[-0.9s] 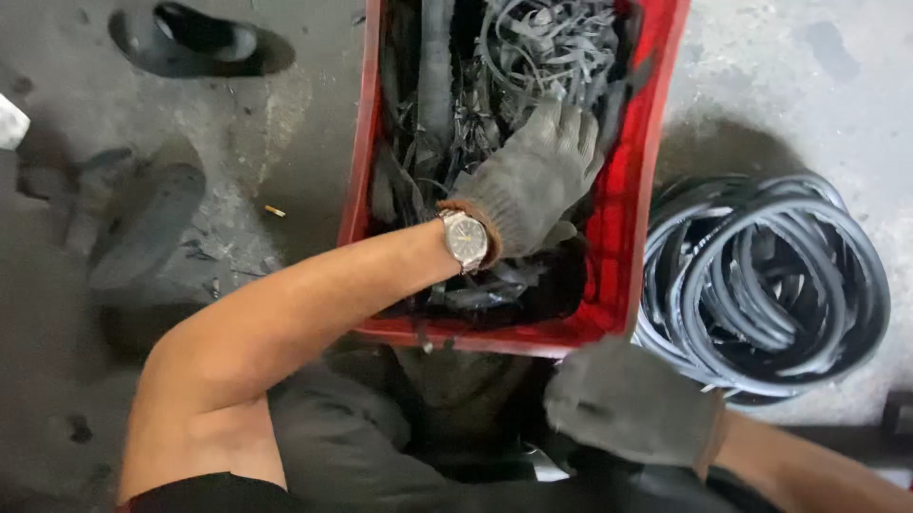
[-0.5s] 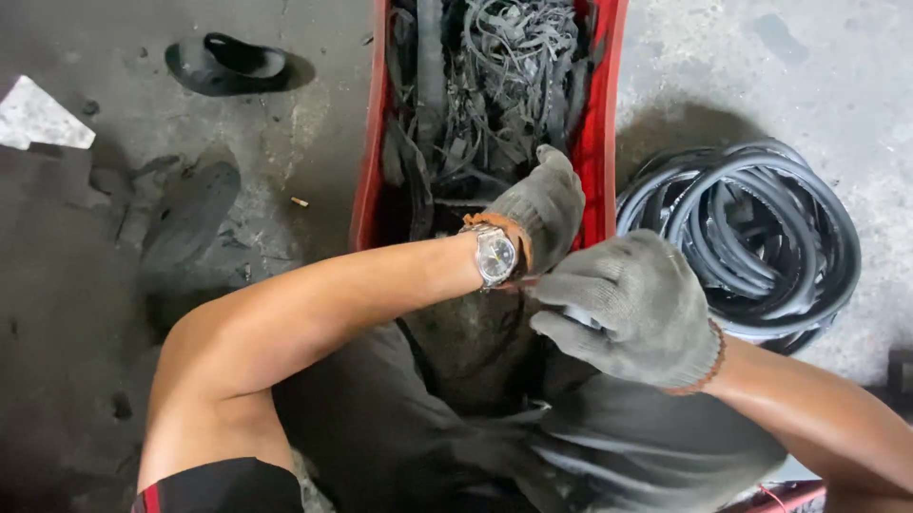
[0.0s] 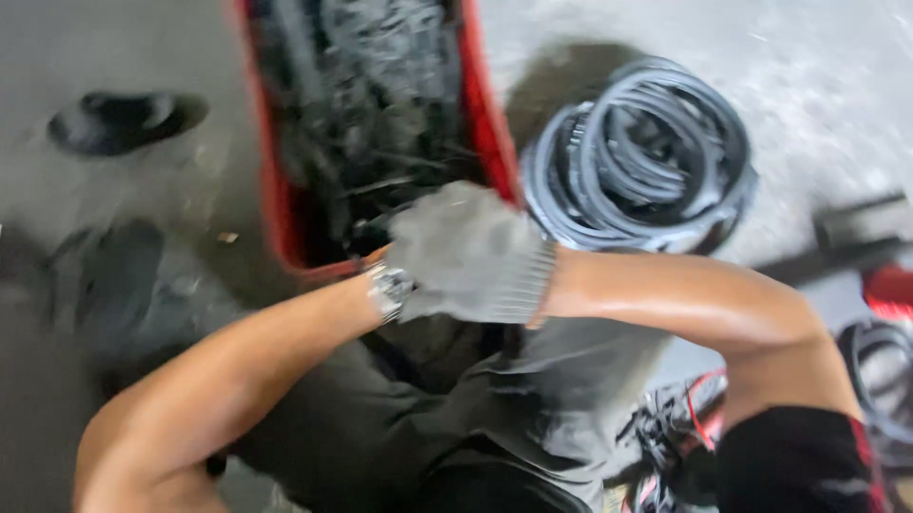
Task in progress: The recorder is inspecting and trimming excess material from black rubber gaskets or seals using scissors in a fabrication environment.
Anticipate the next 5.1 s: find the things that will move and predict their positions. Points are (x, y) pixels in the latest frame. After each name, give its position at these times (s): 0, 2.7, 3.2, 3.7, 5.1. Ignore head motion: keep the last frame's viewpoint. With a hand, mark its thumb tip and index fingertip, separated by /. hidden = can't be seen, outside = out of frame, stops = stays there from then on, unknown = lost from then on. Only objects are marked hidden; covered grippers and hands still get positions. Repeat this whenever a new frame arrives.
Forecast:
black rubber gasket ring: hidden hidden (393, 103) (345, 100) (388, 142)
black rubber gasket ring: hidden (559, 174) (559, 174) (626, 100) (657, 280)
left hand: (470, 265)/(459, 243) (432, 149)/(407, 104) (257, 49)/(285, 90) (258, 73)/(267, 111) (286, 113)/(249, 43)

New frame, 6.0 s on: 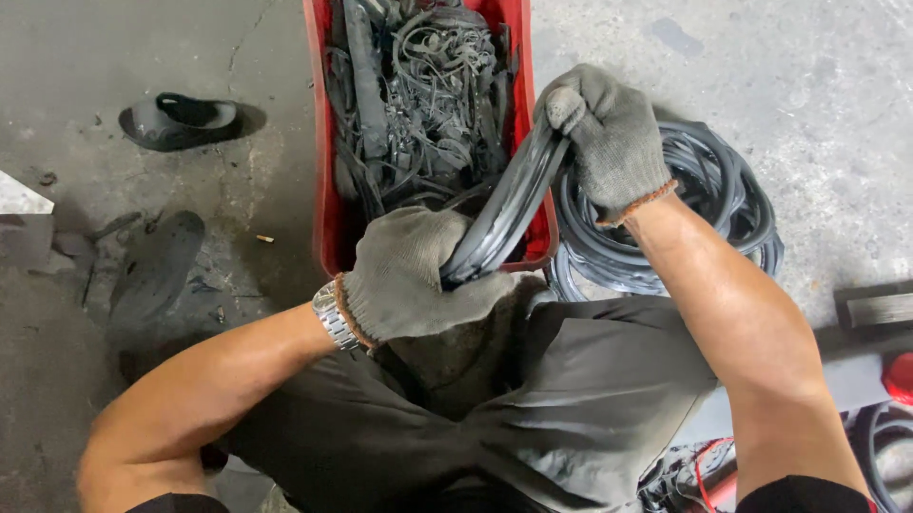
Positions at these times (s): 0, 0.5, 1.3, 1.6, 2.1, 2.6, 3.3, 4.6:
black rubber gasket ring: (506, 200) (488, 217) (462, 294) (400, 251) (411, 155) (444, 140) (487, 123) (498, 113)
left hand: (505, 285)/(459, 260) (504, 323)/(469, 290) (486, 377)/(457, 356) (397, 331)/(411, 307) (378, 78)/(439, 84) (455, 134)/(413, 164) (441, 220)/(445, 234) (482, 232)/(459, 233)
right hand: (547, 95)/(550, 111) (646, 45)/(612, 80) outside/(721, 37) (667, 46)/(636, 74) (483, 185)/(482, 184) (477, 163)/(498, 184) (576, 67)/(563, 110) (515, 129)/(500, 156)

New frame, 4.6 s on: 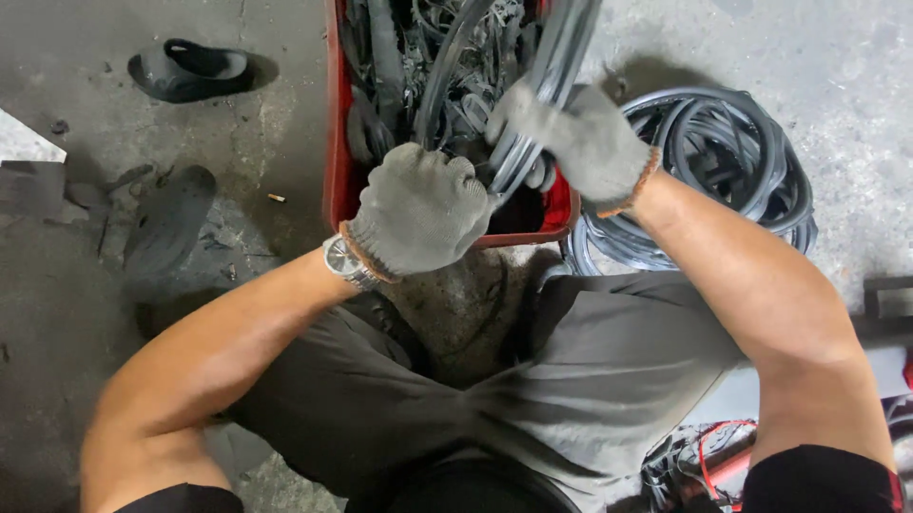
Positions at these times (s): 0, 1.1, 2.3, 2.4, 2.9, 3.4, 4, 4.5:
black rubber gasket ring: (506, 86) (603, 84) (633, 47) (633, 47) (616, 63) (555, 115) (619, 92) (615, 96)
left hand: (486, 212)/(461, 213) (484, 199)/(450, 191) (459, 159)/(430, 106) (487, 141)/(459, 83) (509, 96)/(492, 103) (493, 189)/(461, 182) (387, 219)/(373, 223) (475, 168)/(437, 176)
right hand: (525, 103)/(507, 133) outside outside outside (639, 40)/(571, 40) (568, 57)/(527, 103) outside/(723, 10) outside/(723, 13)

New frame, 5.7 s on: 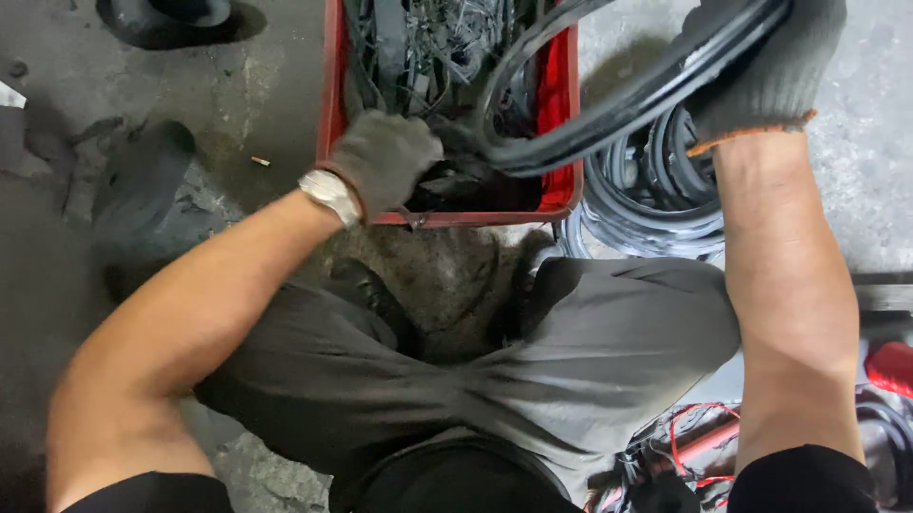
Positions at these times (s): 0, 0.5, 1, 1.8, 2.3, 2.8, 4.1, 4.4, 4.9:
black rubber gasket ring: (628, 71) (640, 68) (620, 84) (558, 114) (591, 170) (621, 222) (533, 127) (524, 94) (546, 114)
green-handled scissors: hidden hidden hidden hidden hidden hidden (654, 315) (659, 319) (829, 281)
left hand: (411, 185)/(415, 176) (480, 189)/(466, 139) (464, 200)/(435, 194) (524, 224)/(463, 224) (457, 133)/(446, 154) (500, 10)/(511, 34) (436, 67)/(485, 69) (442, 21)/(504, 19) (519, 56)/(574, 73)
right hand: outside/(780, 24) (755, 8)/(726, 52) (721, 15)/(702, 41) (666, 36)/(639, 71) unknown

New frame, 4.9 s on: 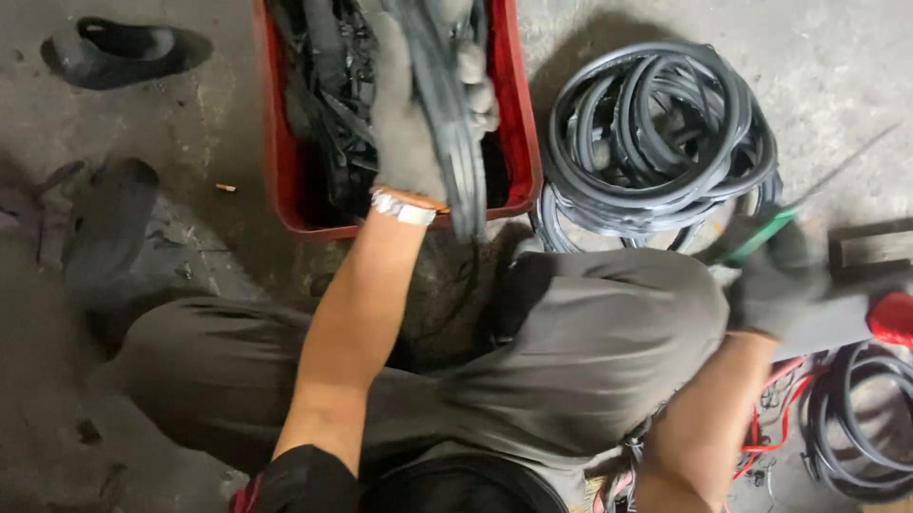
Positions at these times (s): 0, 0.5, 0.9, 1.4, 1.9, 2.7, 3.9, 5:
black rubber gasket ring: (435, 93) (456, 64) (466, 77) (484, 94) (505, 109) (500, 117) (491, 107) (499, 113)
green-handled scissors: (787, 211) (585, 235) (559, 233) (557, 228) (568, 228) (565, 229) (564, 234) (566, 249)
left hand: (386, 38)/(460, 41) (438, 18)/(525, 49) (455, 33)/(543, 10) (477, 51)/(513, 31) (519, 107)/(519, 73) (494, 97)/(544, 99) (491, 87)/(518, 65) (481, 78)/(526, 79)
right hand: (736, 232)/(765, 211) (566, 266)/(598, 246) (542, 269)/(586, 241) (535, 265)/(577, 233) (547, 260)/(592, 234) (548, 259)/(584, 238) (547, 264)/(580, 246) (552, 286)/(588, 260)

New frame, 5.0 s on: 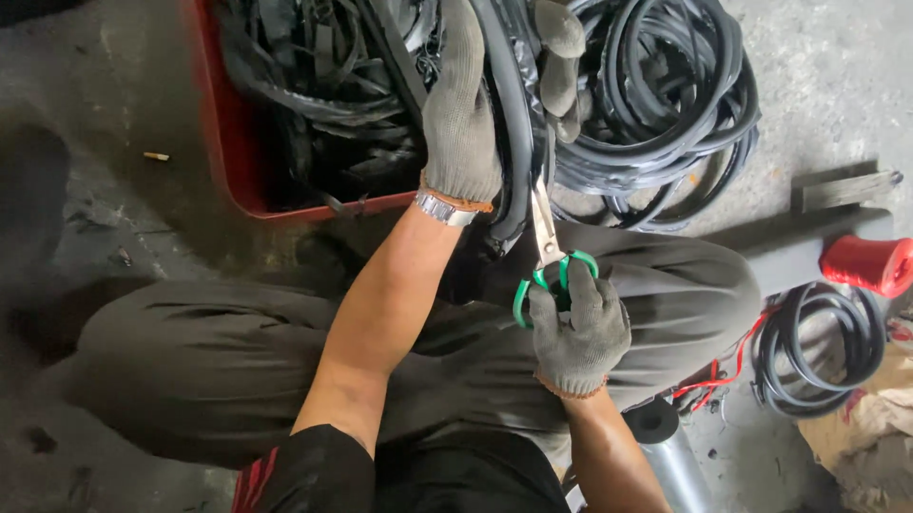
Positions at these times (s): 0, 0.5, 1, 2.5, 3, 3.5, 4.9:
black rubber gasket ring: (478, 93) (483, 91) (492, 95) (490, 87) (493, 87) (489, 85) (500, 88)
green-handled scissors: (549, 248) (555, 241) (558, 242) (559, 243) (563, 230) (564, 219) (573, 201)
left hand: (457, 48)/(512, 51) (483, 69)/(481, 32) (500, 90)/(497, 45) (491, 76)/(486, 28) (492, 80)/(512, 70) (500, 80)/(518, 62) (525, 98)/(510, 43)
right hand: (534, 288)/(574, 261) (539, 277)/(573, 253) (541, 277)/(579, 247) (540, 277)/(578, 253) (545, 262)/(586, 240) (549, 254)/(590, 230) (552, 239)/(603, 208)

